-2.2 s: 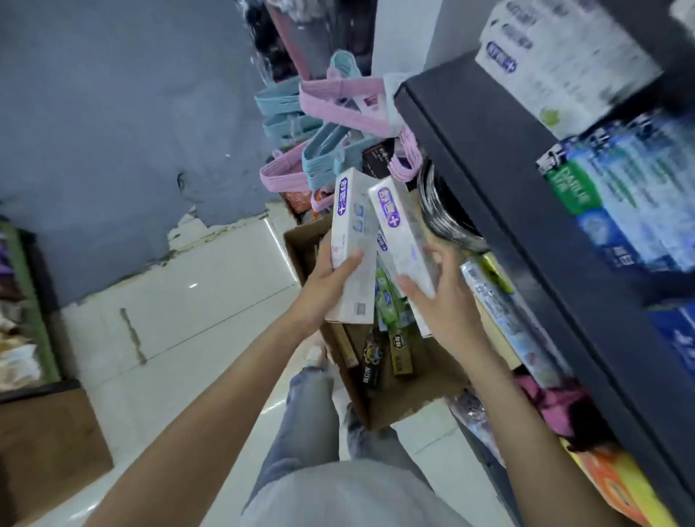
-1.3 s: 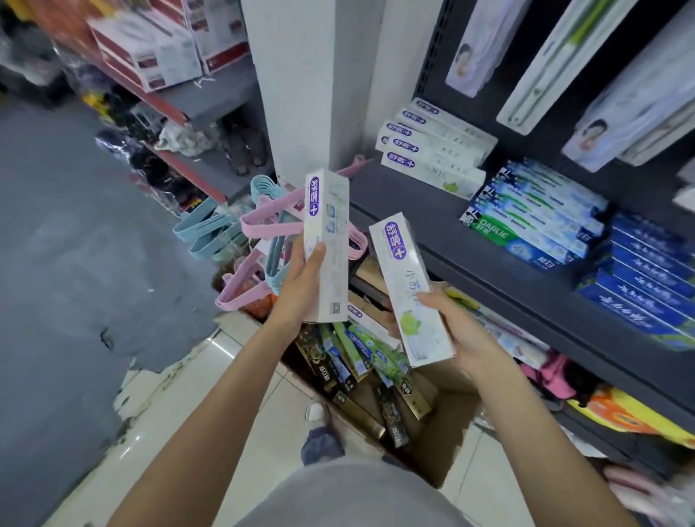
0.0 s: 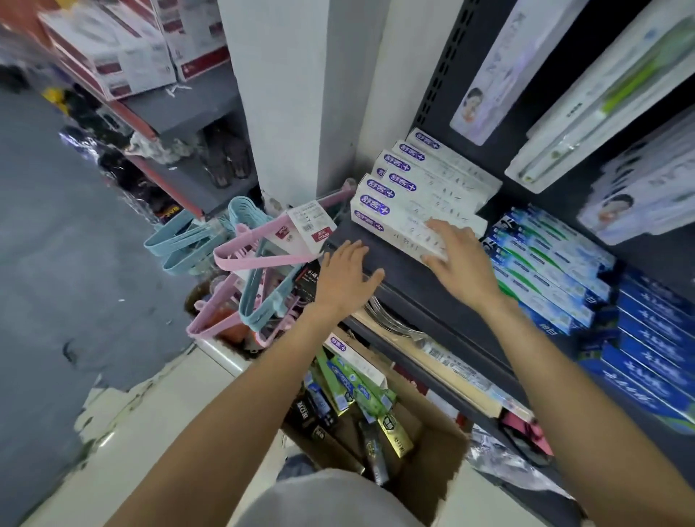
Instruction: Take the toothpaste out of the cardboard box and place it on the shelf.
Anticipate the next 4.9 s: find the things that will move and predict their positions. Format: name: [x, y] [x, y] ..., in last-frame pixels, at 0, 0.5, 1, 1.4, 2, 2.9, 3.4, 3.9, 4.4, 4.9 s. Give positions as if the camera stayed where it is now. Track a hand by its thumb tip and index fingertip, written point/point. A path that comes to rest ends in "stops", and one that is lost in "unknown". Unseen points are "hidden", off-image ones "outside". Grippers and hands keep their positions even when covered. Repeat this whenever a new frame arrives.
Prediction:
white toothpaste box with purple logo: [402, 228] [399, 237] [404, 243] stops
white toothpaste box with purple logo: [356, 360] [356, 360] [356, 360] [356, 360] [343, 362] [345, 375] [398, 355] [442, 382] [431, 296] [400, 320]
left hand: [381, 266]/[365, 245] [325, 297]/[327, 273] [277, 354]/[279, 342] [268, 394]/[259, 370] [258, 389]/[256, 367] [316, 400]/[310, 362] [353, 406]/[348, 360] [388, 433]/[375, 379] [390, 381]/[384, 342] [360, 390]/[349, 337]
right hand: [427, 256]/[430, 223] [422, 255]/[430, 228] [352, 340]/[345, 334] [353, 383]/[354, 361] [346, 380]/[347, 363] [330, 370]/[367, 365] [364, 368]/[438, 338] [401, 399]/[488, 372] [376, 341]/[506, 290] [425, 310]/[484, 267]

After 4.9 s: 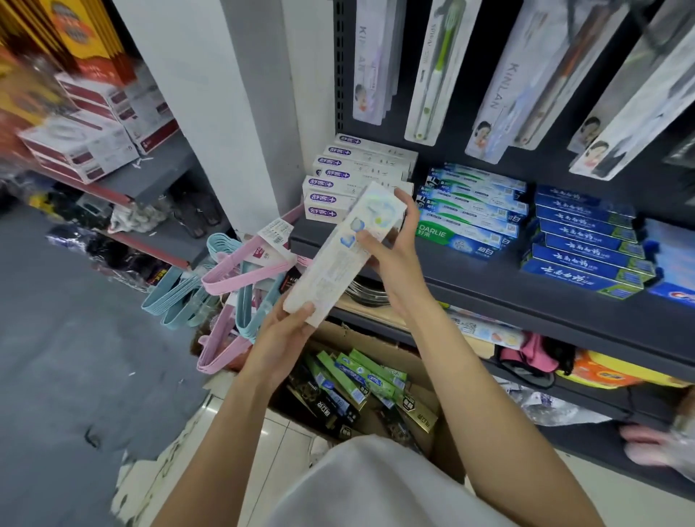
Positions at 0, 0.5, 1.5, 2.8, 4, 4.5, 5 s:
white toothpaste box with purple logo: [345, 254] [371, 275] [331, 216] hidden hidden [340, 221] [340, 221]
black toothpaste box: hidden hidden hidden [319, 386] [344, 408] [371, 425] [472, 409]
green and blue Crest toothpaste box: hidden hidden hidden [313, 362] [350, 374] [447, 396] [579, 411]
left hand: [322, 303]/[315, 286] [351, 302]/[318, 247] [309, 219]/[308, 222] [263, 396]/[265, 384] [356, 385]/[330, 362] [373, 390]/[384, 397] [490, 385]/[484, 391]
right hand: [357, 237]/[388, 194] [417, 238]/[390, 233] [351, 224]/[355, 197] [315, 401]/[326, 374] [349, 399]/[358, 374] [456, 423]/[449, 393] [593, 435]/[583, 409]

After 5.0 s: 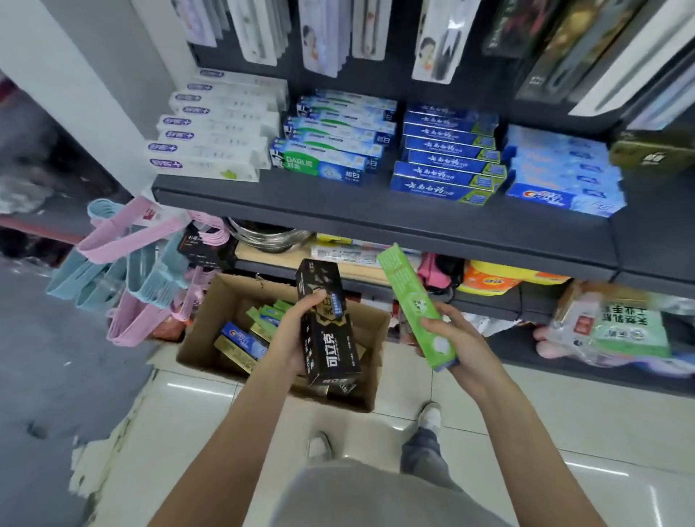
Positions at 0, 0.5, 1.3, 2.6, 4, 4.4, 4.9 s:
black toothpaste box: [327, 322] [454, 286] [602, 233] [637, 203] [666, 203] stops
green and blue Crest toothpaste box: [417, 306] [591, 248] outside outside [420, 216] [371, 192] [397, 213]
left hand: [328, 295]/[338, 304] [483, 256]/[495, 266] [692, 221]/[680, 205] [694, 202]/outside [394, 213]/[393, 217] [361, 232]/[344, 208] [353, 215]/[336, 206]
right hand: [418, 323]/[419, 304] [622, 291]/[624, 245] outside outside [453, 225]/[441, 217] [411, 195]/[394, 175] [438, 214]/[429, 197]

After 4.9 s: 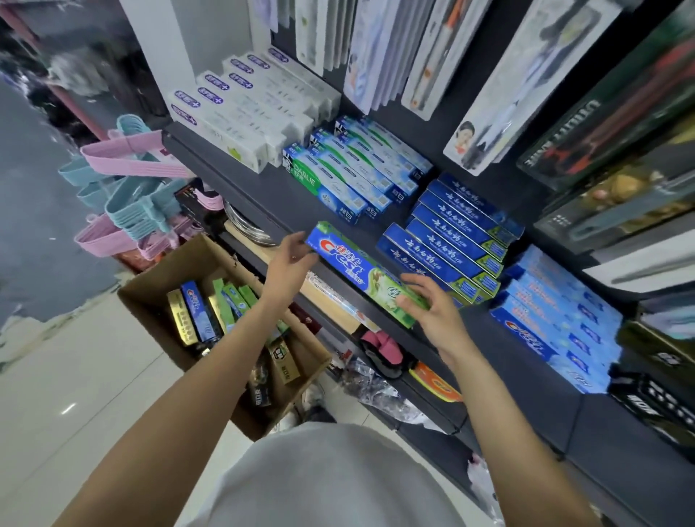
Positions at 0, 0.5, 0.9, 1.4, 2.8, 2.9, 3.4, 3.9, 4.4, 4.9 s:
green and blue Crest toothpaste box: [365, 273] [365, 273] [446, 339] [553, 280] hidden hidden hidden hidden [572, 275] [572, 275]
green and blue Crest toothpaste box: hidden hidden hidden hidden [228, 310] [234, 308] [240, 317] [202, 307] [229, 350] [519, 381]
green and blue Crest toothpaste box: hidden hidden hidden hidden [247, 300] [247, 300] [232, 315] [197, 323] [206, 359] [407, 374]
green and blue Crest toothpaste box: hidden hidden hidden hidden [205, 306] [205, 306] [221, 312] [179, 323] [172, 352] [371, 359]
left hand: [316, 253]/[307, 235] [333, 245]/[320, 232] [429, 308]/[412, 293] [455, 320]/[466, 281] [184, 341]/[178, 324] [210, 332]/[200, 315] [231, 321]/[222, 317] [192, 320]/[192, 319] [210, 360]/[207, 342] [402, 368]/[388, 348]
right hand: [395, 298]/[398, 276] [395, 303]/[401, 280] [477, 369]/[482, 353] [606, 353]/[596, 305] [239, 334]/[251, 311] [243, 332]/[257, 305] [240, 334]/[253, 309] [203, 340]/[218, 314] [241, 371]/[253, 352] [513, 405]/[533, 388]

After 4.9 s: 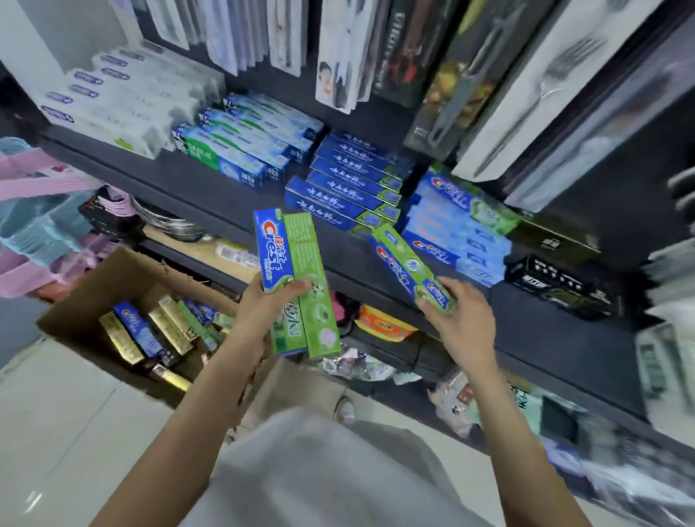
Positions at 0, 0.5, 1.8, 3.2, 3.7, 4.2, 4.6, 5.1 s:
green and blue Crest toothpaste box: [413, 269] [478, 212] [483, 212] [483, 212] [483, 212] [483, 212] hidden hidden
green and blue Crest toothpaste box: [313, 285] [397, 275] [464, 240] [480, 222] [480, 222] [480, 222] hidden hidden
green and blue Crest toothpaste box: [279, 281] [373, 272] [389, 281] [433, 258] [477, 230] [476, 233] hidden hidden
left hand: [310, 284]/[299, 274] [397, 269]/[373, 263] [405, 280]/[386, 275] [417, 265]/[419, 259] [426, 248]/[424, 220] [338, 297]/[346, 285] [104, 385]/[111, 375] [130, 340]/[125, 329]
right hand: [420, 297]/[434, 280] [491, 253]/[491, 222] [471, 272]/[483, 245] [445, 300]/[457, 274] [500, 255]/[503, 241] [390, 305]/[380, 289] [212, 369]/[206, 355] [195, 332]/[198, 320]

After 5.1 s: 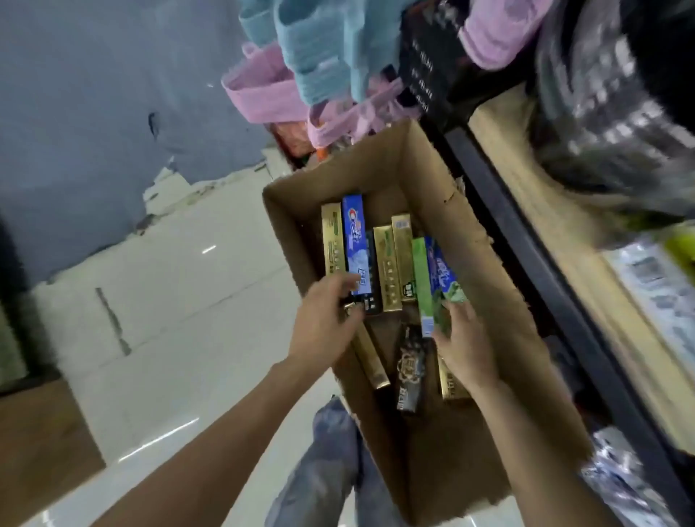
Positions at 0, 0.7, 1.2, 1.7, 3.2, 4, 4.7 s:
green and blue Crest toothpaste box: [426, 285] [418, 276] [397, 260] [392, 277] [401, 442] hidden hidden
blue Crest toothpaste box: [356, 243] [356, 243] [356, 241] [339, 250] outside hidden hidden
left hand: [359, 304]/[359, 277] [418, 306]/[407, 304] [388, 315]/[377, 306] [380, 323]/[376, 319] [380, 461]/[414, 494] unknown
right hand: [432, 324]/[441, 302] [454, 333]/[457, 307] [351, 259]/[366, 234] [327, 269]/[344, 228] outside/[637, 480] unknown

